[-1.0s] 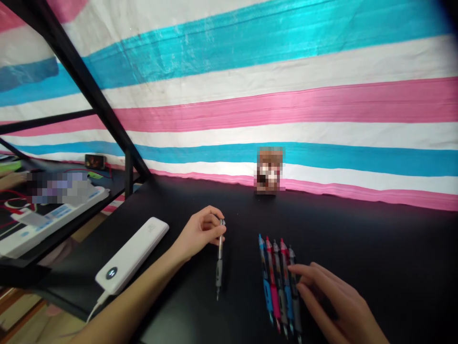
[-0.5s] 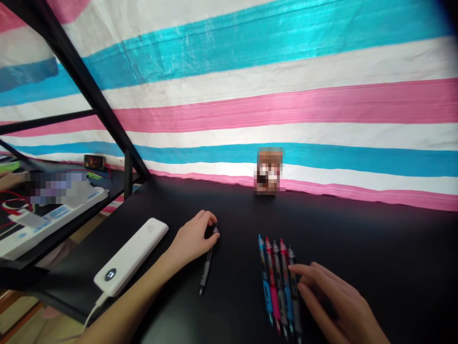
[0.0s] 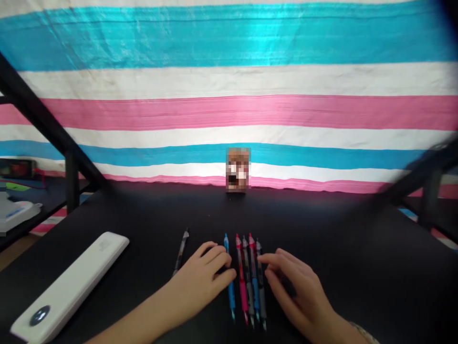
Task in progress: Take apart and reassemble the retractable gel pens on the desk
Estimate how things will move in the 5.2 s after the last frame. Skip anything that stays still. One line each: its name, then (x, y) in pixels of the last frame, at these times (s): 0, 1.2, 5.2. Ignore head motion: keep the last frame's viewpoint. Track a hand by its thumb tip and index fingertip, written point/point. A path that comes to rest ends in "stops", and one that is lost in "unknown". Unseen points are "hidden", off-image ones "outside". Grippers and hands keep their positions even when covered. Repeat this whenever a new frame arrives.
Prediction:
blue gel pen: (230, 277) (240, 277) (238, 257)
left hand: (230, 272)/(235, 275) (231, 287)/(239, 267) unknown
right hand: (271, 272)/(259, 261) (257, 281)/(252, 278) (280, 264)/(283, 264)

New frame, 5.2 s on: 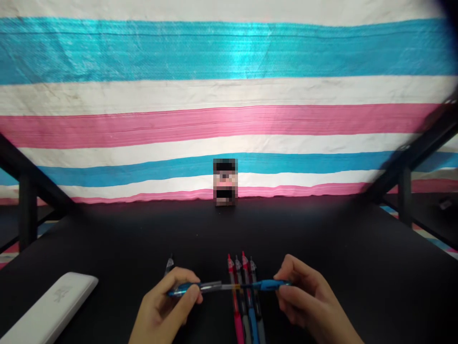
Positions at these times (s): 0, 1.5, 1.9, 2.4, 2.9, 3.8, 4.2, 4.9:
blue gel pen: (229, 287) (227, 333) (226, 318) (223, 321) (222, 322) (220, 343) (193, 310) (173, 339)
right hand: (276, 289)/(280, 287) (264, 304)/(260, 303) (264, 304)/(257, 291) (266, 300)/(261, 306) (262, 304)/(261, 305) (258, 305)/(279, 339) (262, 312)/(252, 314) (262, 308)/(251, 308)

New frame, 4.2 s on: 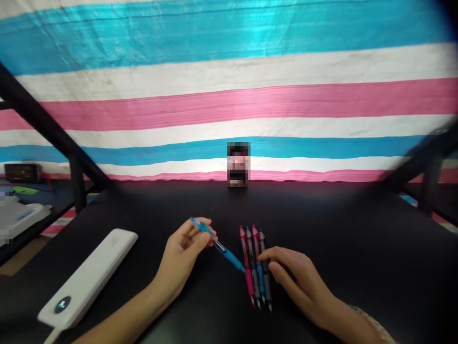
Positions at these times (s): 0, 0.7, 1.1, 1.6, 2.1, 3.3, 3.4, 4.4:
blue gel pen: (219, 246) (206, 261) (200, 254) (183, 250) (181, 267) (197, 237) stops
pink gel pen: (247, 266) (247, 266) (247, 266) (247, 266) (247, 266) (236, 261) (236, 262) (241, 243)
left hand: (210, 231)/(209, 224) (211, 231)/(205, 219) (208, 227)/(201, 213) (196, 220)/(191, 209) (194, 237)/(198, 224) (230, 263)/(244, 259) (231, 265)/(245, 258) (219, 246)/(226, 241)
right hand: (269, 265)/(260, 266) (268, 263)/(259, 262) (268, 263)/(259, 262) (268, 266)/(259, 262) (268, 262)/(260, 260) (261, 268)/(265, 281) (260, 263)/(263, 277) (274, 245)/(269, 248)

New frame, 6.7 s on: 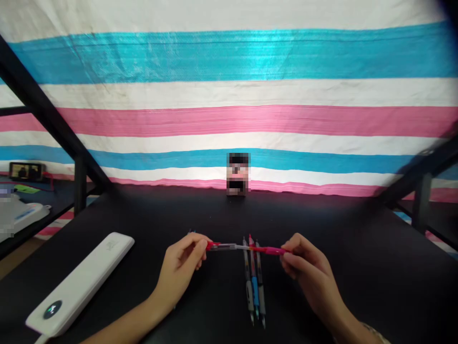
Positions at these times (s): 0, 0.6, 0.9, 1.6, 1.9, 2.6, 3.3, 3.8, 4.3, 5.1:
pink gel pen: (243, 248) (248, 247) (244, 250) (241, 265) (237, 258) (236, 257) (237, 267) (221, 254) (199, 269) (198, 268)
left hand: (205, 241)/(210, 247) (203, 240)/(208, 248) (205, 241)/(210, 250) (219, 256)/(222, 260) (217, 249)/(217, 255) (216, 246)/(217, 256) (216, 269)/(222, 263) (207, 238)/(208, 234) (205, 234)/(204, 224) (204, 233)/(200, 226)
right hand: (283, 252)/(288, 258) (291, 252)/(296, 254) (289, 255)/(294, 256) (273, 263)/(269, 266) (269, 264)/(265, 270) (269, 262)/(264, 265) (269, 261)/(277, 285) (267, 271)/(256, 272) (268, 267)/(258, 267) (268, 266)/(259, 267)

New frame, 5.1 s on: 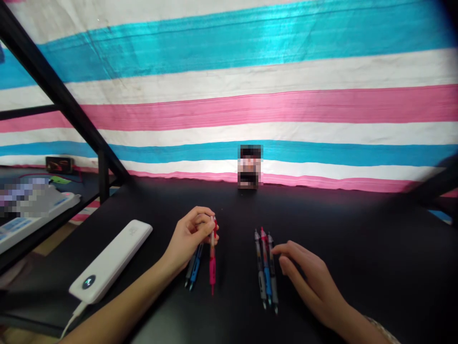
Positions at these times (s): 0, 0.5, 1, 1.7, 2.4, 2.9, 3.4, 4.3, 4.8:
pink gel pen: (213, 255) (209, 249) (205, 253) (216, 230) stops
gray gel pen: (260, 269) (260, 269) (260, 269) (261, 266) (248, 261) (248, 270) (253, 254) (250, 248) (250, 248)
left hand: (217, 222)/(213, 216) (213, 217)/(210, 211) (215, 225)/(217, 217) (239, 267)/(272, 265) (239, 260)/(254, 253) (246, 269)/(257, 266) (229, 254)/(241, 246) (228, 249)/(235, 245) (228, 248)/(234, 244)
right hand: (282, 258)/(272, 258) (281, 257)/(272, 257) (282, 256)/(274, 256) (292, 244)/(283, 249) (271, 272)/(275, 284) (271, 268)/(270, 280) (281, 255)/(281, 269) (279, 248)/(281, 258) (280, 247)/(284, 264)

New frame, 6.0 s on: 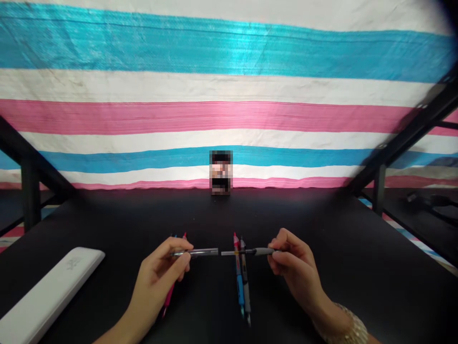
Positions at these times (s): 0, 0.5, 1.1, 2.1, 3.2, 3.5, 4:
gray gel pen: (226, 252) (227, 255) (221, 263) (219, 261) (218, 266) (214, 262) (196, 281)
left hand: (188, 250)/(190, 250) (196, 260)/(198, 258) (199, 265)/(202, 262) (197, 262)/(199, 259) (198, 262)/(201, 261) (196, 251)/(196, 246) (192, 246)/(190, 234)
right hand: (273, 254)/(277, 252) (263, 257)/(268, 255) (247, 269)/(248, 246) (249, 267)/(246, 261) (248, 270)/(262, 289) (246, 275)/(247, 285) (251, 267)/(241, 249)

